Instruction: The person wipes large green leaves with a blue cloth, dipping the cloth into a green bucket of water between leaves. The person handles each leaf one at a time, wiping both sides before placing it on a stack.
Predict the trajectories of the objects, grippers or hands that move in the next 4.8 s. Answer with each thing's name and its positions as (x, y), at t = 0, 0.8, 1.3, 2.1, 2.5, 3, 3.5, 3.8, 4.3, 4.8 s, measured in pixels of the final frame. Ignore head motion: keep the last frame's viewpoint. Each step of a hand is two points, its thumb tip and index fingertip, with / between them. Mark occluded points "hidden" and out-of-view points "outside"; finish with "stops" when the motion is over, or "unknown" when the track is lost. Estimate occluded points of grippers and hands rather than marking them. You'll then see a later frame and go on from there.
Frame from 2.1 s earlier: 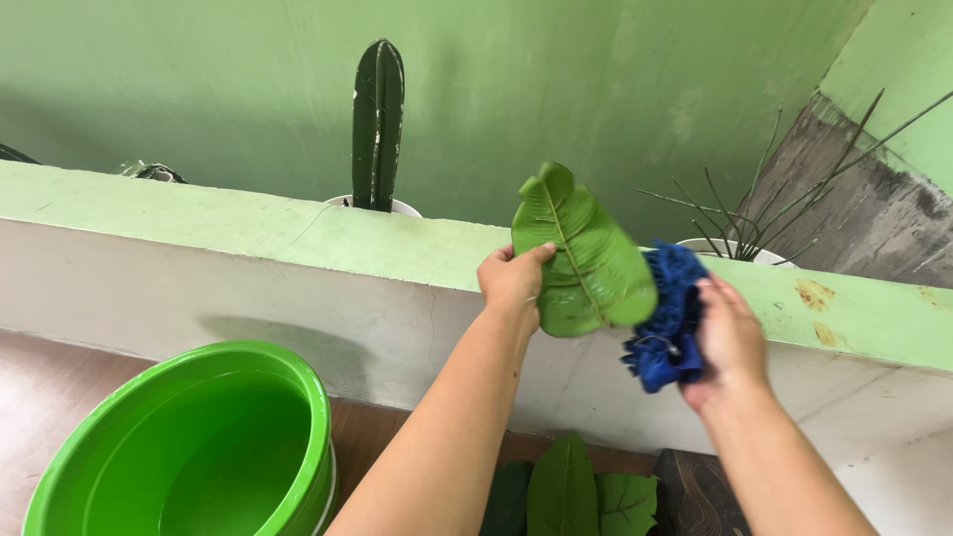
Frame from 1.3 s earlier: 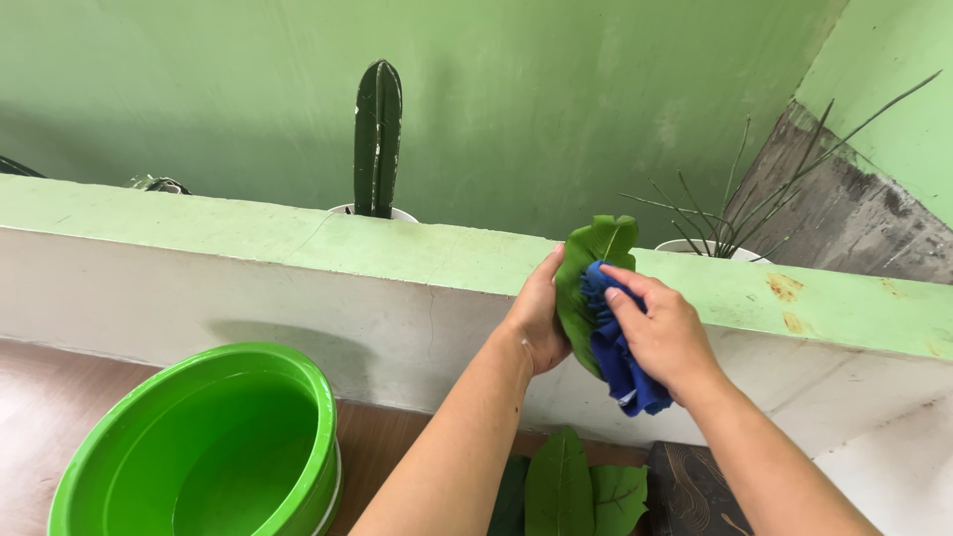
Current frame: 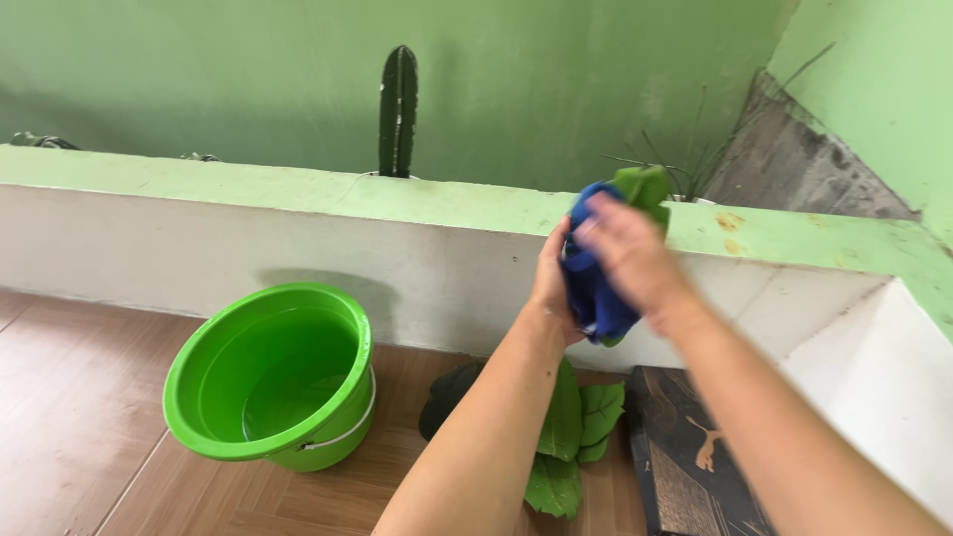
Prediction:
large green leaf: (625, 238) (604, 297) (586, 291) (569, 242) (575, 235) (533, 243) (558, 241) (559, 244) (570, 304) (545, 246)
blue microfiber cloth: (596, 271) (624, 256) (595, 270) (584, 322) (595, 331) (636, 302) (577, 274) (574, 278) (607, 274) (575, 310)
left hand: (560, 215)/(626, 236) (587, 245)/(647, 257) (563, 246)/(619, 257) (520, 229)/(575, 236) (525, 242)/(574, 239) (485, 229)/(530, 232) (521, 240)/(573, 243) (522, 242)/(575, 243) (544, 270)/(595, 278) (522, 245)/(564, 247)
right hand: (584, 225)/(588, 198) (623, 245)/(624, 214) (593, 262)/(593, 234) (576, 309)/(549, 301) (583, 323)/(565, 327) (634, 288)/(611, 266) (607, 246)/(613, 212) (559, 287)/(563, 238) (607, 259)/(606, 232) (569, 296)/(546, 281)

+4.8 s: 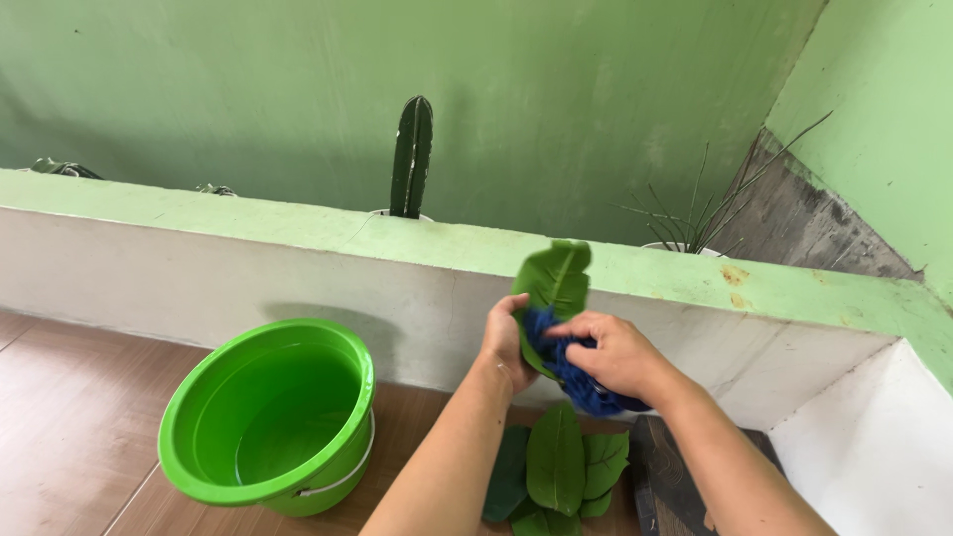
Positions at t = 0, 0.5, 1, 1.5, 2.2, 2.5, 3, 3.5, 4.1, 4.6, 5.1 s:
large green leaf: (548, 298) (549, 274) (549, 253) (554, 256) (551, 252) (551, 252) (551, 252) (551, 252) (551, 252) hidden hidden
blue microfiber cloth: (578, 365) (631, 297) (627, 299) (633, 283) (668, 274) (608, 275) (476, 291) (373, 321) (316, 351) (307, 369) (290, 370)
left hand: (524, 295)/(566, 298) (521, 266)/(530, 266) (544, 268)/(522, 252) (536, 272)/(512, 254) (520, 277)/(512, 263) (500, 272)/(495, 262) (413, 280)/(415, 278) (335, 298)/(343, 299) (280, 310)/(314, 325) (287, 341)/(296, 342) (264, 339)/(254, 343)
right hand: (572, 350)/(548, 333) (636, 268)/(620, 250) (631, 275)/(622, 261) (640, 258)/(634, 244) (682, 249)/(674, 234) (614, 247)/(623, 228) (464, 258)/(474, 238) (356, 295)/(368, 274) (297, 334)/(308, 309) (290, 342)/(310, 331) (301, 342)/(304, 341)

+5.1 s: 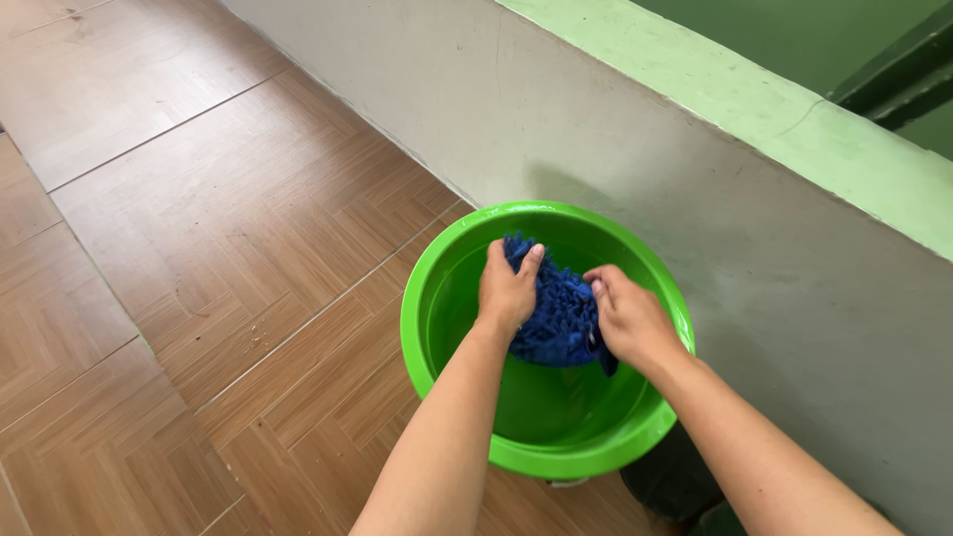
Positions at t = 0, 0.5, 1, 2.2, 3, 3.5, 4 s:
blue microfiber cloth: (555, 310) (528, 331) (530, 339) (526, 340) (594, 296) (611, 305) (617, 280)
left hand: (539, 247)/(514, 239) (537, 312)/(541, 303) (562, 367)/(555, 325) (525, 343)/(523, 319) (592, 250)/(604, 249) (614, 359)/(623, 325) (619, 335)/(628, 298)
right hand: (596, 283)/(591, 277) (568, 328)/(569, 297) (567, 316)/(567, 293) (563, 338)/(566, 311) (612, 313)/(596, 277) (631, 339)/(620, 247) (620, 338)/(628, 190)

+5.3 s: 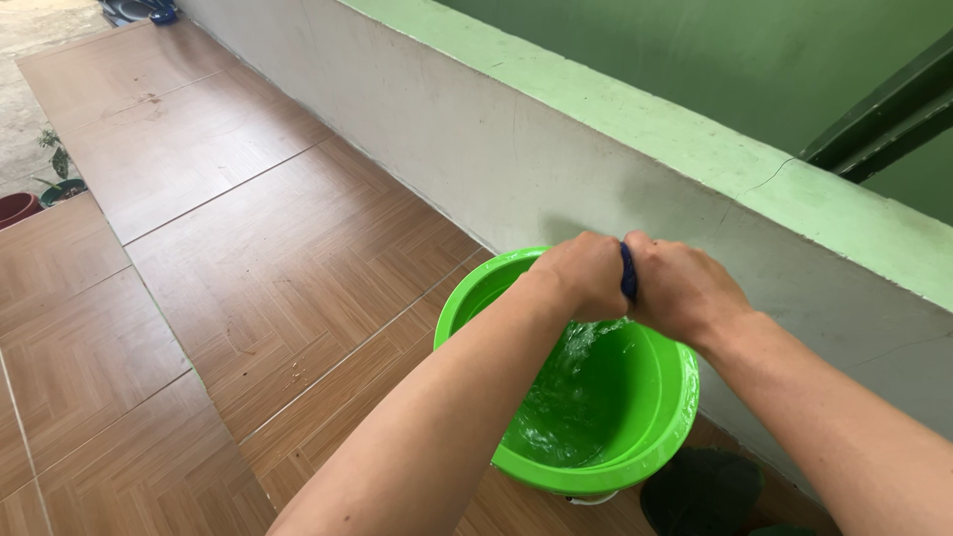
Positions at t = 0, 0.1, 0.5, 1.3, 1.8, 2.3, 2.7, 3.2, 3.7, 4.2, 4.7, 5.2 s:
blue microfiber cloth: (627, 274) (628, 266) (623, 261) (655, 323) (741, 347) (881, 412) outside outside outside outside outside outside
left hand: (611, 302)/(606, 288) (611, 296)/(607, 281) (602, 281)/(599, 274) (619, 357)/(629, 284) (700, 383)/(697, 329) (806, 409)/(789, 327) outside outside outside outside outside outside
right hand: (621, 296)/(641, 269) (625, 286)/(641, 260) (624, 281)/(636, 266) (646, 351)/(645, 294) (763, 362)/(744, 359) outside/(905, 421) outside outside unknown

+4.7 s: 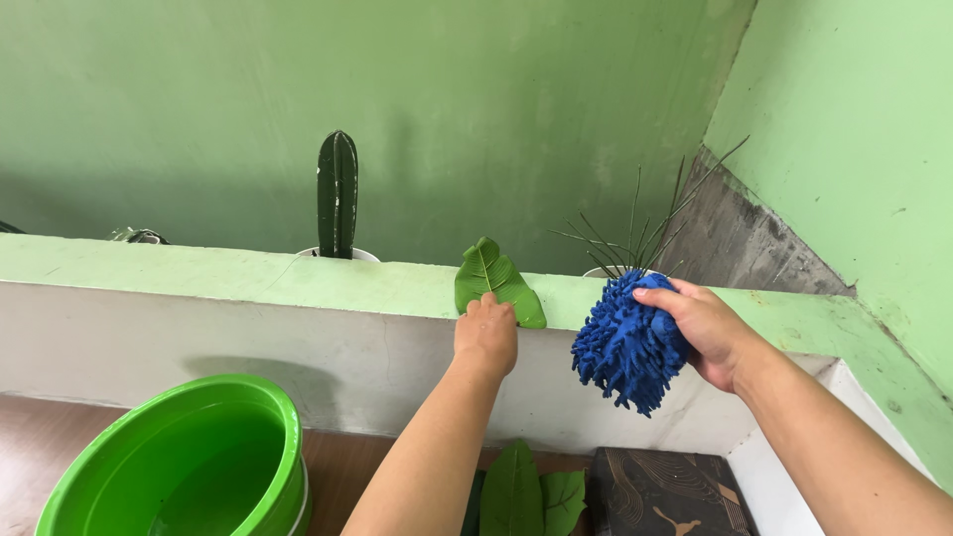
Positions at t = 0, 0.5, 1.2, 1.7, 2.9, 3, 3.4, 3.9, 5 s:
large green leaf: (493, 283) (528, 298) (565, 357) (548, 382) (535, 382) (536, 382) (528, 384) (522, 325) (526, 379)
blue microfiber cloth: (631, 339) (649, 332) (599, 353) (590, 354) (564, 363) (561, 361) (559, 353) (591, 317) (553, 362)
left hand: (496, 338)/(502, 322) (550, 309)/(541, 304) (553, 329)/(564, 321) (547, 324)/(560, 305) (524, 336)/(532, 323) (521, 334)/(529, 320) (522, 328)/(525, 315) (500, 292)/(497, 287) (524, 328)/(536, 309)
right hand: (641, 293)/(629, 292) (690, 291)/(662, 287) (587, 332)/(578, 305) (587, 308)/(595, 310) (549, 331)/(552, 318) (549, 328)/(550, 314) (547, 314)/(552, 308) (604, 280)/(592, 271) (544, 317)/(552, 304)

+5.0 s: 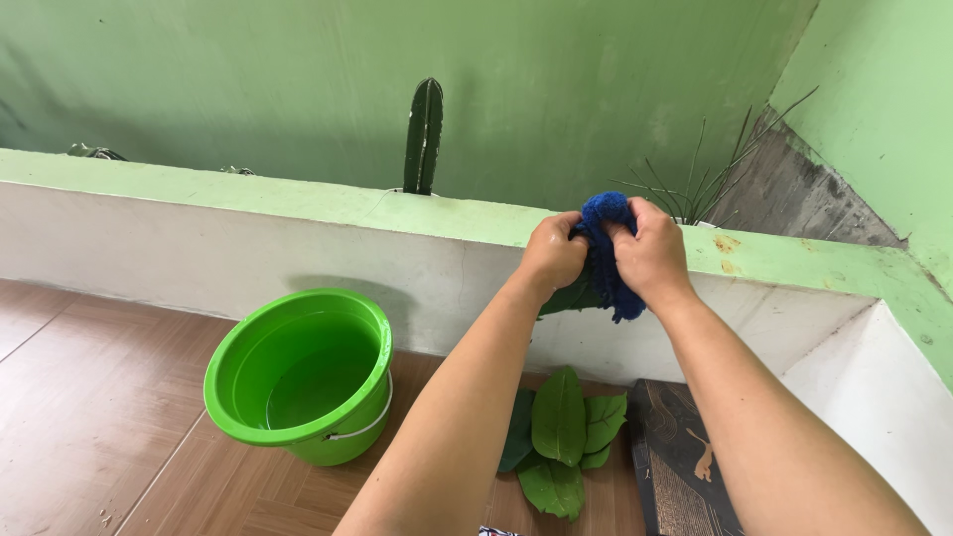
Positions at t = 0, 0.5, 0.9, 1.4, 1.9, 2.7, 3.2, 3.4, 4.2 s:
large green leaf: (576, 290) (564, 296) (553, 266) (567, 258) (567, 213) (529, 225) (552, 240) (568, 254) (585, 276)
blue microfiber cloth: (609, 256) (596, 255) (672, 238) (594, 246) (563, 272) (579, 328) (630, 271) (626, 259) (615, 251)
left hand: (583, 236)/(593, 223) (577, 239)/(582, 229) (531, 231)/(534, 232) (560, 194)/(595, 210) (516, 183)/(572, 206) (494, 215)/(500, 205) (519, 207)/(536, 213) (538, 210)/(567, 218) (565, 217)/(611, 228)
right hand: (605, 219)/(611, 210) (601, 220)/(607, 216) (700, 204)/(700, 197) (593, 214)/(606, 174) (568, 243)/(554, 224) (550, 300)/(538, 307) (636, 225)/(620, 222) (626, 219)/(629, 203) (608, 225)/(622, 206)

